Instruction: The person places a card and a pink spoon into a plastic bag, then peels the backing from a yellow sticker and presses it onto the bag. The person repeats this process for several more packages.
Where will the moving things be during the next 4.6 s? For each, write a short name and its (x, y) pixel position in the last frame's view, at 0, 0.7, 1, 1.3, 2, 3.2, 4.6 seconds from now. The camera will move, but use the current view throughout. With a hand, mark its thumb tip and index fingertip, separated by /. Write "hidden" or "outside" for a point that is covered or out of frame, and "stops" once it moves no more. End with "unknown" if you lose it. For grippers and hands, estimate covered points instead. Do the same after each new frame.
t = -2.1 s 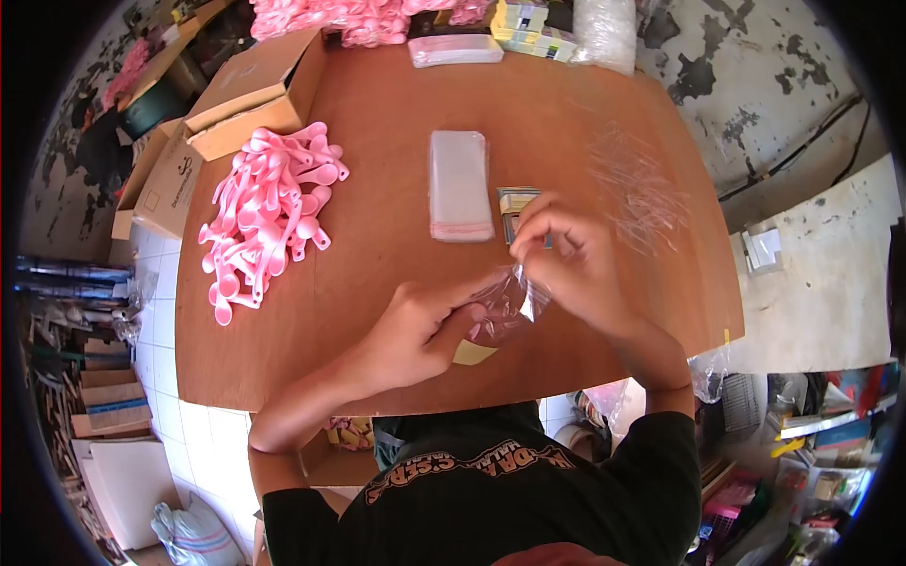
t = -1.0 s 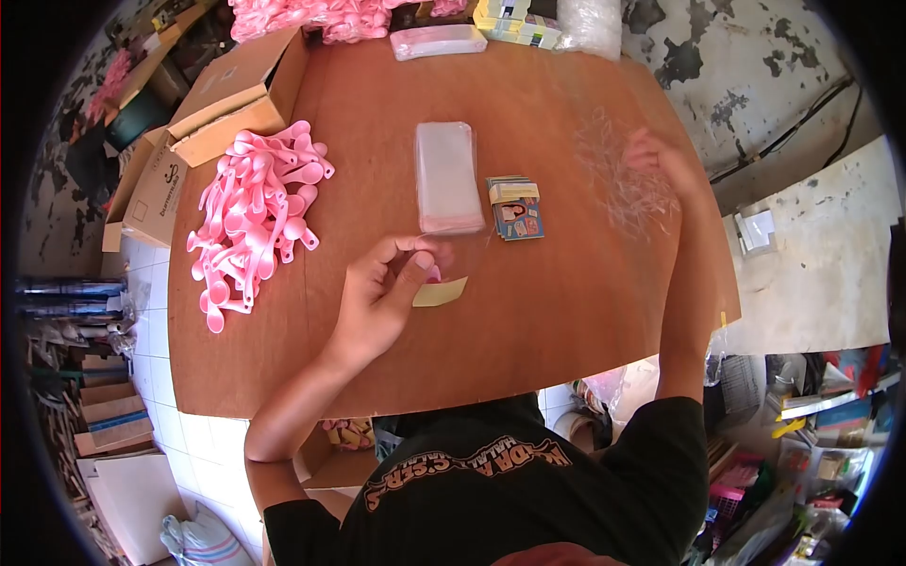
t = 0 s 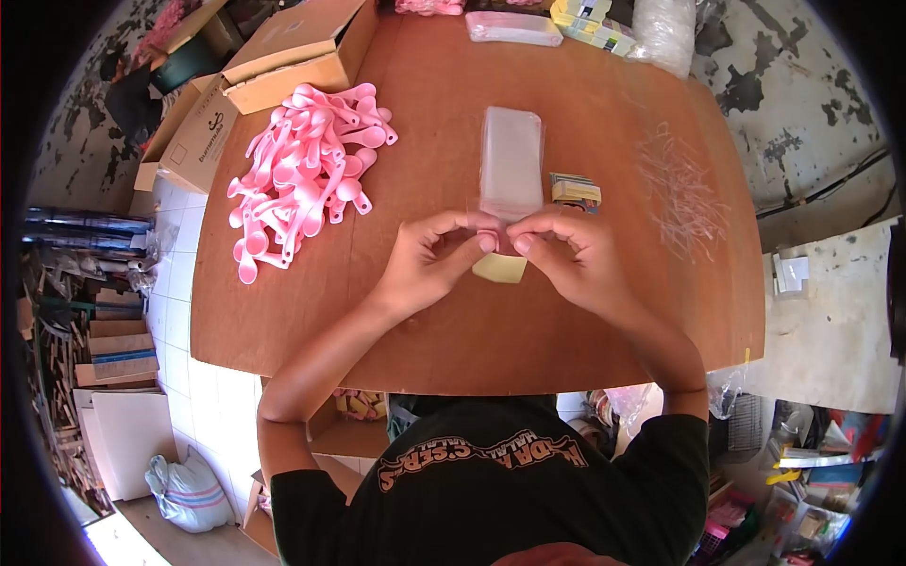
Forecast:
clear plastic bag: (501, 252) (501, 269) (501, 275) (497, 277) (360, 426) hidden hidden
yellow-backed card: (500, 269) (497, 286) (497, 291) (491, 293) (354, 430) hidden hidden
left hand: (489, 245)/(498, 225) (479, 233)/(489, 218) (461, 236)/(483, 229) (454, 239)/(474, 238) (364, 423)/(392, 409) (459, 286)/(468, 264) (475, 186)/(479, 159)
right hand: (517, 244)/(512, 235) (535, 232)/(526, 222) (541, 241)/(527, 236) (546, 246)/(529, 244) (552, 264)/(549, 223) (539, 194)/(536, 191) (525, 190)/(521, 185)

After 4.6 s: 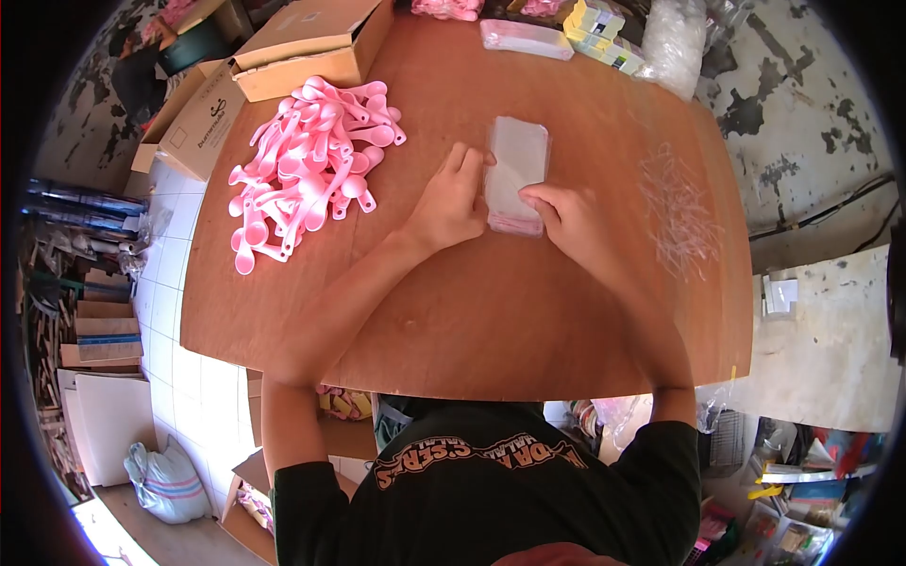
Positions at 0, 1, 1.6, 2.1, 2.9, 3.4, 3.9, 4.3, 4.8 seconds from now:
clear plastic bag: (517, 175) (490, 183) (507, 241) (528, 252) (429, 219) (374, 271) (410, 259) (498, 276) (520, 286)
yellow-backed card: hidden (580, 228) (539, 237) (522, 265) (411, 220) (368, 317) (396, 309) (485, 307) (509, 310)
pink plastic spoon: (368, 134) (368, 134) (368, 134) (368, 134) (368, 134) (370, 132) (428, 103) (561, 202) (568, 219)
left hand: (483, 193)/(489, 166) (483, 181)/(488, 163) (523, 245)/(536, 218) (538, 248)/(550, 230) (420, 286)/(364, 244) (382, 272)/(379, 261) (421, 263)/(416, 241) (519, 271)/(518, 252) (536, 264)/(541, 265)
right hand: (531, 200)/(528, 196) (608, 245)/(608, 233) (573, 226)/(573, 216) (552, 261)/(547, 242) (475, 217)/(462, 213) (370, 132)/(366, 119) (433, 123)/(423, 97) (564, 200)/(576, 159) (586, 209)/(600, 171)

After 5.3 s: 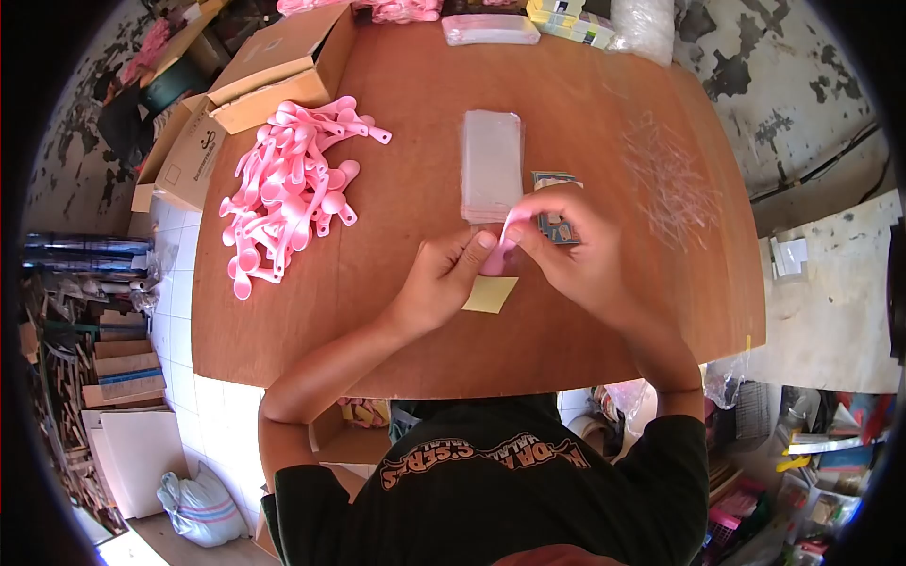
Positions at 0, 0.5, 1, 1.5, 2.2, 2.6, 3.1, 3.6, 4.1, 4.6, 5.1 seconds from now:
clear plastic bag: (493, 275) (491, 301) (495, 303) (484, 267) (488, 251) (498, 229) (497, 232) (479, 263) (470, 272) (471, 277) (464, 278)
yellow-backed card: (488, 294) (469, 340) (462, 345) (466, 306) (479, 285) (486, 269) (495, 250) (477, 283) (469, 291) stops
pink plastic spoon: (501, 248) (508, 276) (512, 290) (488, 258) (494, 244) (520, 243) (517, 226) (494, 244) (486, 250) stops
thin clear backing strip: hidden hidden (522, 258) (669, 131) hidden hidden hidden hidden hidden hidden hidden
left hand: (488, 236)/(506, 248) (496, 269)/(509, 250) (499, 286)/(509, 273) (475, 241)/(484, 201) (477, 229)/(484, 228) (493, 247)/(490, 211) (498, 263)/(500, 220) (463, 246)/(469, 233) (443, 240)/(450, 231) (433, 248)/(448, 241) (441, 242)/(445, 231)
right hand: (519, 224)/(523, 199) (521, 244)/(527, 232) (540, 250)/(541, 249) (672, 119)/(668, 123) (673, 114)/(666, 102) (527, 211)/(522, 195) (515, 177)/(512, 172) (504, 232)/(495, 230) (501, 241)/(491, 236) (502, 246)/(490, 247) (488, 267)/(483, 250)

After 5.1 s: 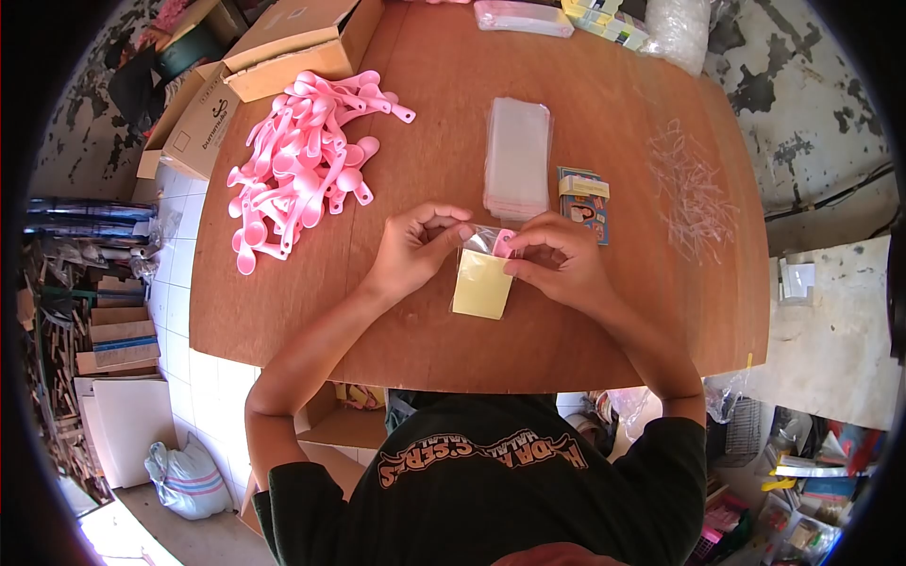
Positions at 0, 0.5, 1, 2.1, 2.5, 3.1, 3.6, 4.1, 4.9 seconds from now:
clear plastic bag: (486, 272) (480, 277) (339, 427) hidden hidden hidden hidden hidden hidden
yellow-backed card: (483, 284) (479, 294) (336, 430) hidden hidden hidden hidden hidden hidden
clear plastic bag: hidden hidden (519, 157) (484, 219) (486, 208) (520, 248) (528, 245) (519, 252) (427, 244)
yellow-backed card: hidden hidden hidden (587, 221) (591, 207) (546, 233) (549, 247) (511, 272) (410, 290)
left hand: (463, 231)/(468, 220) (469, 271)/(473, 248) (335, 429)/(329, 418) (485, 211)/(483, 204) (468, 200)/(471, 181) (518, 244)/(532, 208) (535, 249)/(544, 203) (537, 239)/(551, 222) (435, 263)/(440, 237)
right hand: (511, 262)/(509, 244) (509, 272)/(508, 248) (547, 195)/(544, 190) (595, 242)/(592, 215) (619, 225)/(620, 208) (586, 223)/(584, 219) (584, 234)/(581, 229) (559, 259)/(551, 243) (413, 122)/(409, 111)

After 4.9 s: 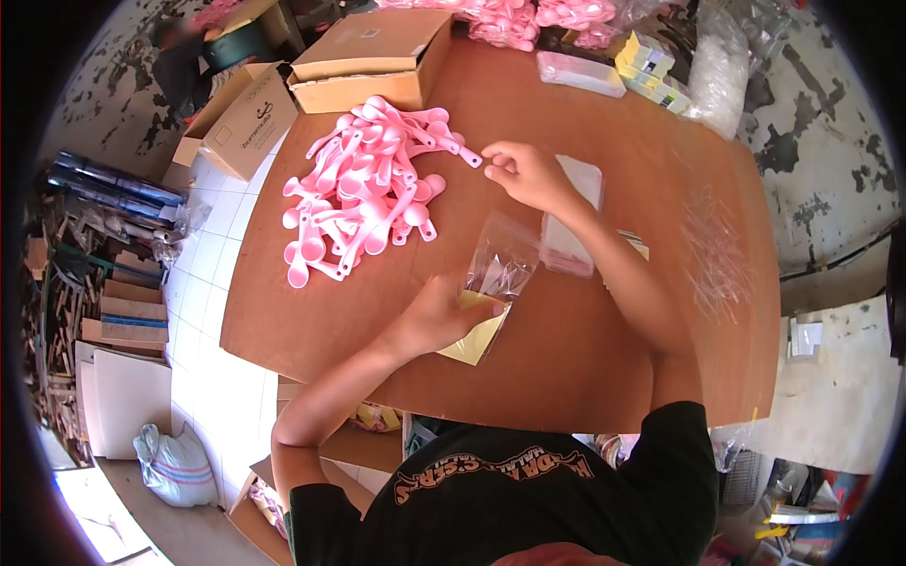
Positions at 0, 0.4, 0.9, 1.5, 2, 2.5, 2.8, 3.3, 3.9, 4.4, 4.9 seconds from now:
clear plastic bag: (488, 287) (481, 287) (515, 292) (548, 316) (564, 317) (561, 315) (565, 332) (574, 329) (560, 327) (559, 308) (561, 309)
yellow-backed card: (474, 330) (466, 324) (502, 329) (539, 337) (543, 341) (558, 340) (553, 366) (549, 367) (546, 368) (544, 344) (543, 345)
pink plastic spoon: (454, 147) (453, 140) (617, 213) (610, 308) (622, 276) (588, 302) (591, 321) (587, 329) (582, 320) (573, 312) (572, 315)
thin clear backing strip: hidden hidden hidden hidden hidden hidden hidden (600, 296) (668, 235) (704, 222) hidden
left hand: (502, 308)/(506, 284) (492, 304)/(495, 282) (537, 311)/(538, 292) (559, 333)/(571, 299) (565, 341)/(578, 299) (573, 287)/(577, 301) (580, 305)/(597, 278) (568, 324)/(579, 310) (558, 309)/(588, 277) (555, 295)/(567, 274) (550, 295)/(558, 296)
right hand: (488, 171)/(484, 160) (480, 147)/(477, 142) (634, 223)/(626, 207) (625, 269)/(610, 273) (659, 242)/(641, 239) (602, 280)/(613, 273) (608, 289)/(618, 281) (615, 305)/(620, 302) (687, 218)/(680, 224) (707, 224)/(703, 218) (731, 228)/(724, 212)

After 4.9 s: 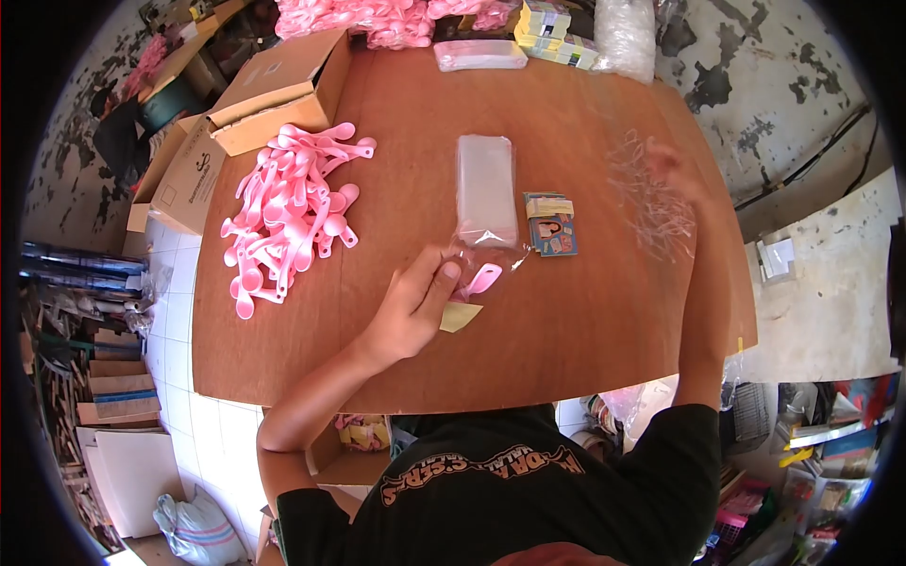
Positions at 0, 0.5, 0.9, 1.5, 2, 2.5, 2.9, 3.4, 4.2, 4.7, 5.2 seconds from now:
clear plastic bag: (478, 279) (490, 276) (507, 231) (485, 263) (489, 265) (490, 283) (488, 292) (489, 294) (426, 361) (337, 450) hidden
yellow-backed card: (459, 316) (484, 301) (487, 290) (490, 278) (490, 281) (490, 303) (486, 308) (486, 310) (410, 374) (327, 463) hidden
pink plastic spoon: (481, 280) (503, 259) (489, 256) (473, 252) (475, 250) (472, 252) (471, 258) (472, 261) (442, 327) (340, 430) hidden
left hand: (452, 265)/(464, 264) (472, 250)/(487, 255) (482, 274)/(474, 221) (479, 279)/(480, 262) (466, 245)/(481, 232) (457, 240)/(473, 228) (447, 247)/(469, 249) (451, 254)/(468, 255) (430, 351)/(451, 320) (346, 458)/(351, 432) (390, 465)/(403, 462)
right hand: (658, 162)/(646, 148) (585, 221)/(570, 189) (525, 207)/(521, 199) (519, 206)/(494, 183) (505, 240)/(499, 237) (518, 239)/(507, 238) (526, 249)/(508, 252) (527, 253)/(513, 256) (510, 271)/(504, 247) (521, 231)/(519, 224) (492, 220)/(497, 216)

